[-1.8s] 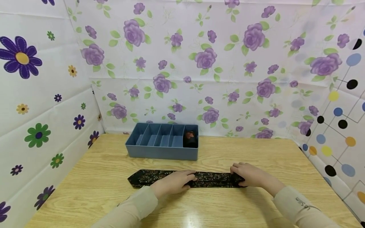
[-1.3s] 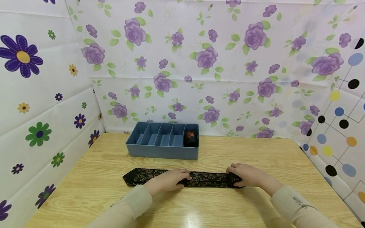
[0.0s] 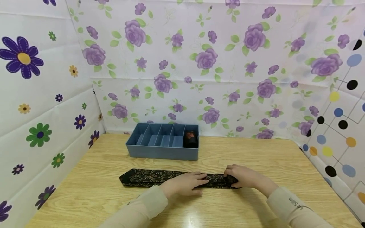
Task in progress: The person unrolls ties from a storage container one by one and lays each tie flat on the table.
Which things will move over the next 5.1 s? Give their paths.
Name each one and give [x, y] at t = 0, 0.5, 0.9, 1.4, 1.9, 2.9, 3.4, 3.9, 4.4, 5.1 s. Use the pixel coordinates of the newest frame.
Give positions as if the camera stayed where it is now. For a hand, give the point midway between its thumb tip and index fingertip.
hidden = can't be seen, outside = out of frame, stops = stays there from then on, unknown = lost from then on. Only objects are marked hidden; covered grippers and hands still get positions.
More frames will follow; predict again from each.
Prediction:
black tie with fine gold pattern: [185, 177] [185, 178] [186, 178] [187, 178] [188, 178] [192, 179] [193, 179] [195, 179] [193, 179] [192, 179]
left hand: [204, 185] [203, 185] [203, 185] [203, 185] [203, 185] [202, 185] [201, 184] [200, 184] [196, 184] [201, 185]
right hand: [224, 180] [228, 181] [229, 180] [231, 181] [235, 182] [243, 182] stops

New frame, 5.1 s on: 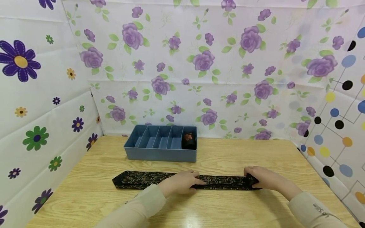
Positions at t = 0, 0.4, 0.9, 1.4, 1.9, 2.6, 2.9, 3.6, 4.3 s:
black tie with fine gold pattern: [190, 181] [190, 181] [190, 180] [192, 180] [192, 181] [193, 180] [194, 180] [197, 180] [199, 180]
left hand: [199, 187] [208, 186] [224, 190] stops
right hand: [243, 181] [244, 182] [246, 182] [250, 182] [253, 182] [257, 183] [258, 183] [266, 183] [269, 183]

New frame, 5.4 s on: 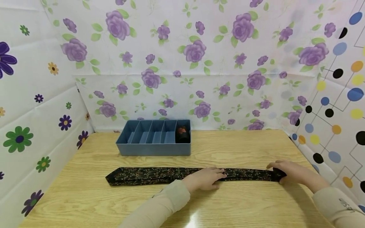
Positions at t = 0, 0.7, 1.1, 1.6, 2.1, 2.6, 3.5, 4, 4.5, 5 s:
black tie with fine gold pattern: [198, 174] [198, 175] [194, 174] [194, 174] [197, 174] [200, 174] [206, 174] [202, 175] stops
right hand: [269, 176] [269, 174] [266, 174] [269, 173] [273, 173] [281, 173] [279, 170] [281, 176] [276, 171] [266, 163]

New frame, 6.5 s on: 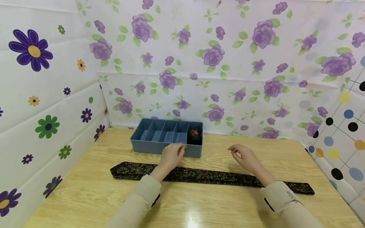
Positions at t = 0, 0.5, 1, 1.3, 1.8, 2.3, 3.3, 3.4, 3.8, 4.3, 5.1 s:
left hand: [184, 147] [180, 141] [180, 135] [178, 135] stops
right hand: [226, 150] [211, 145] [200, 143] [195, 139] [188, 139] [187, 139] [190, 138] [191, 137] [190, 139] [190, 140] [191, 137]

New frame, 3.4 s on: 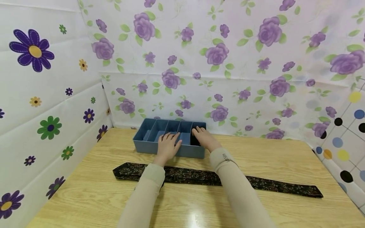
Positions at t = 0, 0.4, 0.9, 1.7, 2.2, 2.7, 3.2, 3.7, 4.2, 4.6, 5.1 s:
dark tie with red flowers: [196, 137] [196, 137] [197, 137] [198, 136] [199, 135] [199, 135] [202, 134] [207, 139] [212, 152] [216, 162] [216, 179]
left hand: [179, 136] [179, 136] [179, 136] [179, 137] [179, 136] [179, 136] [179, 136] [179, 136] [179, 136] [179, 138] [190, 149]
right hand: [194, 138] [194, 140] [193, 140] [194, 137] [195, 134] [196, 134] [200, 133] [204, 139] [209, 152] [214, 162] [214, 177]

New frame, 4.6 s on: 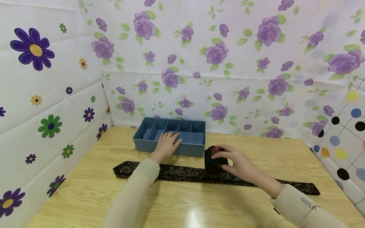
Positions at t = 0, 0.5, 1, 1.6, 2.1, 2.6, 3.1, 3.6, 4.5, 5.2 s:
dark tie with red flowers: [216, 160] [216, 177] [212, 187] [211, 196] [211, 195] [211, 197] [212, 198] [217, 198] [217, 200] [213, 200]
left hand: [179, 136] [190, 148] [203, 180] [202, 191] [202, 192] [199, 196] [197, 203] [203, 205] [204, 202] [192, 202]
right hand: [214, 160] [214, 175] [210, 186] [209, 188] [211, 191] [210, 192] [211, 194] [212, 195] [216, 196] [215, 197]

